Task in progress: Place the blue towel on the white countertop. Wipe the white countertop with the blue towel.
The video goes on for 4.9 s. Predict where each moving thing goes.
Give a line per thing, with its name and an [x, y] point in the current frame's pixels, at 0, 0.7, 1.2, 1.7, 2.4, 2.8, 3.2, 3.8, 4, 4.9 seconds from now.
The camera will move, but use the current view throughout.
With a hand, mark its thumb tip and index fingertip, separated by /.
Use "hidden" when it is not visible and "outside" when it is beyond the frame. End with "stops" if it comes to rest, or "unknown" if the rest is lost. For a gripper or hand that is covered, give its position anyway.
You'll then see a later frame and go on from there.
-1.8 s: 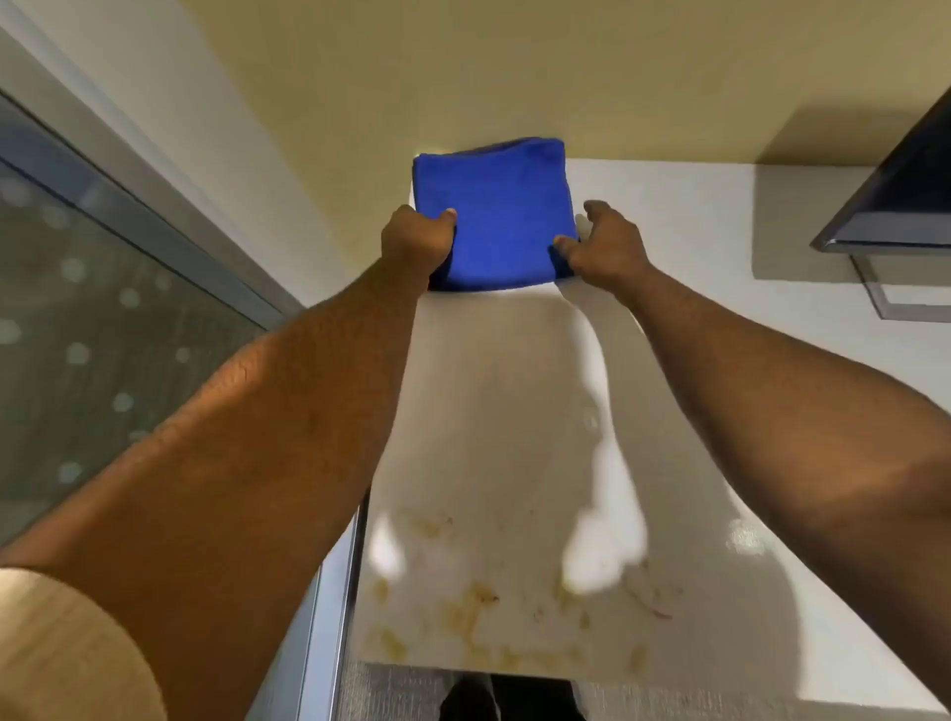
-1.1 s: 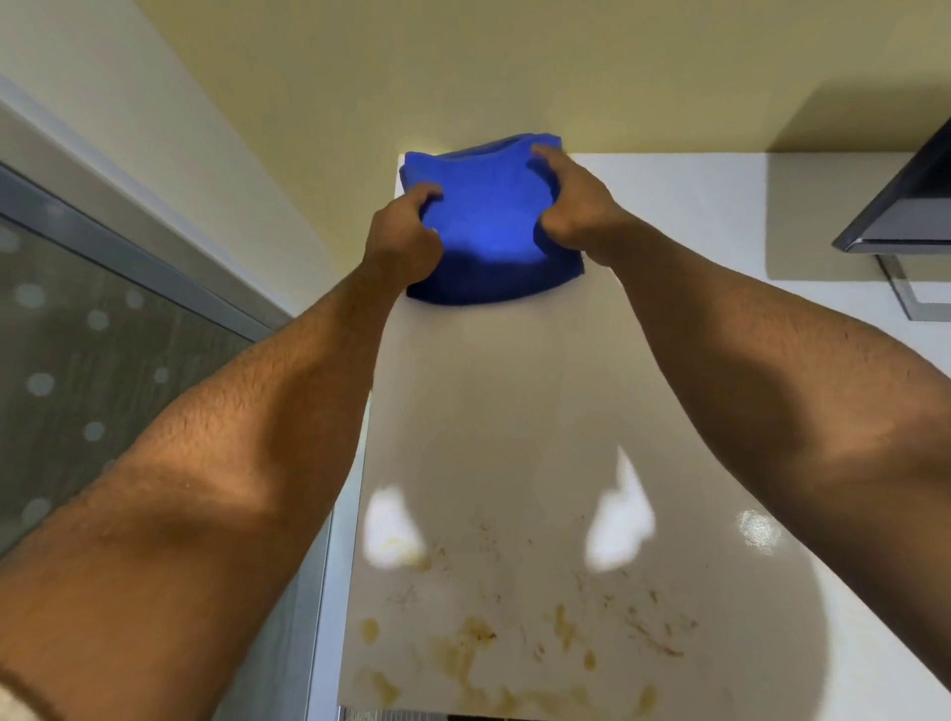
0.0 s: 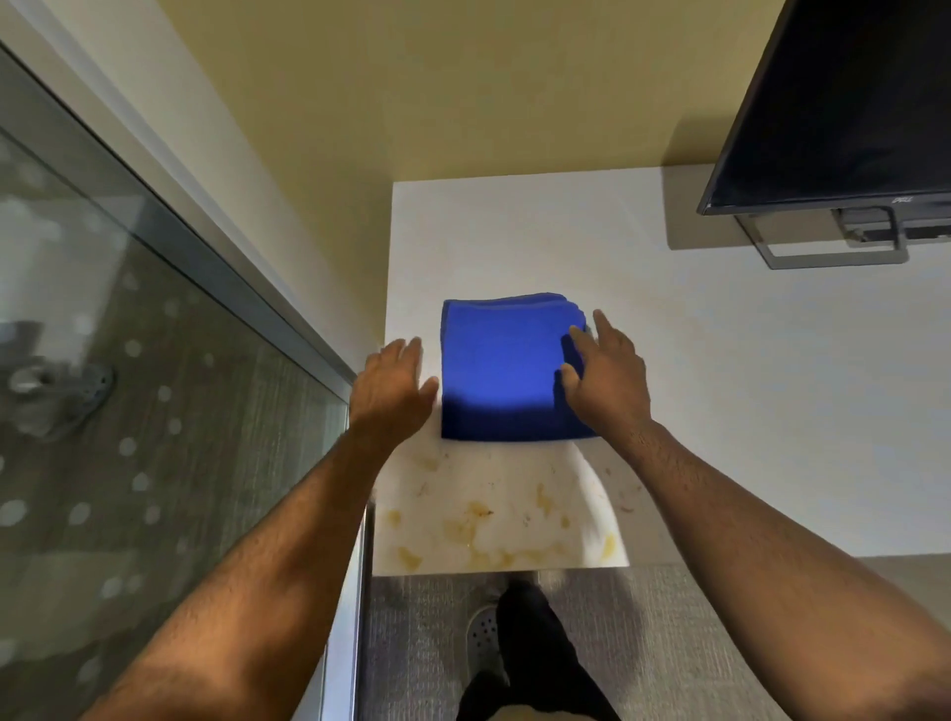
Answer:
blue towel: [513, 369] [556, 318] [573, 327] [612, 388] [703, 440] [703, 472] [669, 499] [672, 458] [585, 416] [556, 444]
left hand: [436, 379]/[413, 338] [408, 319]/[377, 299] [429, 316]/[384, 291] stops
right hand: [568, 368]/[578, 326] [520, 330]/[523, 299] [545, 336]/[544, 303] [588, 399]/[598, 363] [672, 425]/[694, 393] [670, 466]/[685, 428] [634, 499]/[650, 458] [642, 448]/[662, 413] [552, 412]/[571, 377] [531, 444]/[536, 404]

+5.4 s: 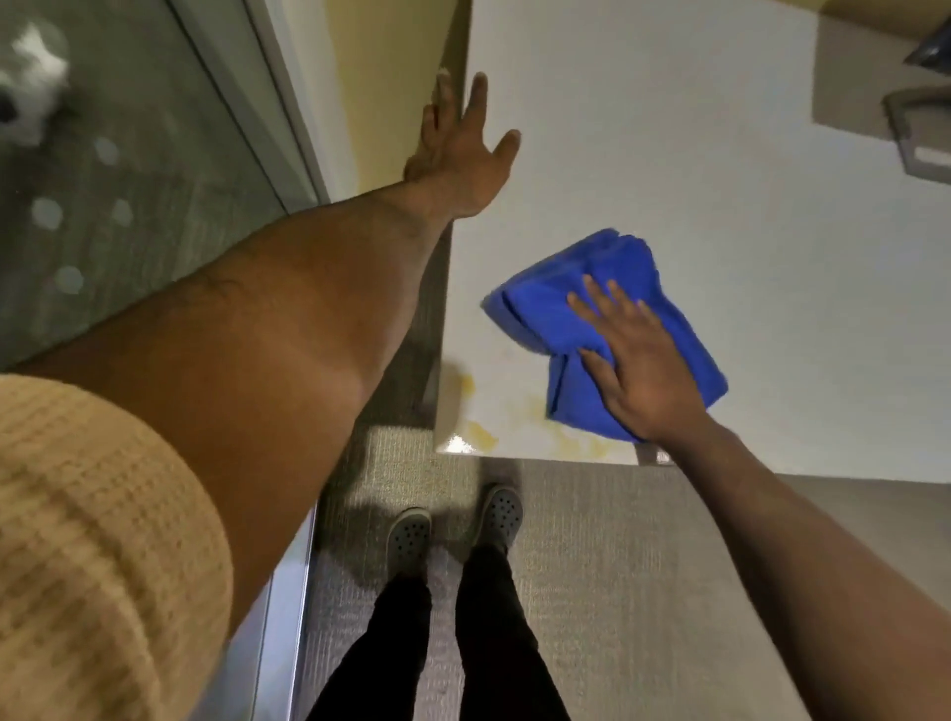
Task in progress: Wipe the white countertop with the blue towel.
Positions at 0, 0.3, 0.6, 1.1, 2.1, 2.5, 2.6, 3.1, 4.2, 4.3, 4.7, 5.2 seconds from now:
blue towel: [609, 334] [607, 259] [586, 289] [633, 288] [609, 372] [572, 430] [681, 406] [793, 427] [628, 424] [608, 424] [505, 426] [485, 429]
left hand: [515, 137]/[479, 82] [503, 137]/[486, 85] [496, 135]/[484, 87] [514, 136]/[485, 91] [519, 193]/[477, 133] [530, 213]/[481, 149] [537, 227]/[484, 159] [533, 234]/[478, 170] [517, 220]/[475, 168] [519, 223]/[477, 170] [524, 228]/[484, 178] [458, 188]/[453, 155]
right hand: [582, 346]/[576, 293] [564, 261]/[575, 215] [556, 300]/[547, 254] [609, 287]/[607, 243] [570, 377]/[548, 331] [568, 445]/[544, 401] [657, 416]/[641, 368] [771, 416]/[811, 399] [592, 413]/[647, 418] [564, 413]/[622, 416] [455, 438]/[512, 407] [428, 464]/[443, 398]

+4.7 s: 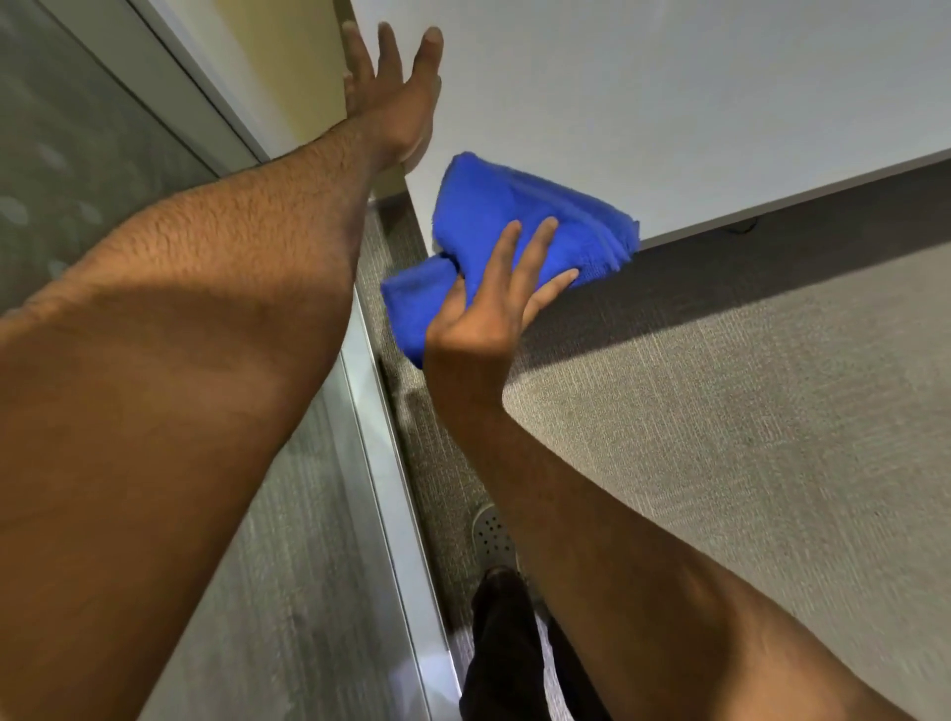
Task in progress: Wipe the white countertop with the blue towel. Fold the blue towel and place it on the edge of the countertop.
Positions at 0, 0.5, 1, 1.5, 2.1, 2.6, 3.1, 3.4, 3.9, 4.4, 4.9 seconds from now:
blue towel: [505, 250] [486, 259] [475, 206] [492, 146] [571, 98] [566, 97] [563, 98] [567, 93] [570, 80] outside outside
left hand: [438, 42]/[389, 34] [361, 39]/[349, 22] outside/[392, 31] outside/[385, 12] [434, 86]/[380, 39] [435, 92]/[395, 50] [509, 54]/[468, 91] [503, 89]/[451, 59] [494, 118]/[480, 42] outside outside
right hand: [460, 281]/[505, 230] [446, 321]/[431, 246] [401, 234]/[407, 227] [438, 156]/[418, 113] [482, 118]/[510, 32] [495, 113]/[513, 42] [628, 72]/[666, 44] [639, 76]/[658, 45] [647, 74]/outside outside outside

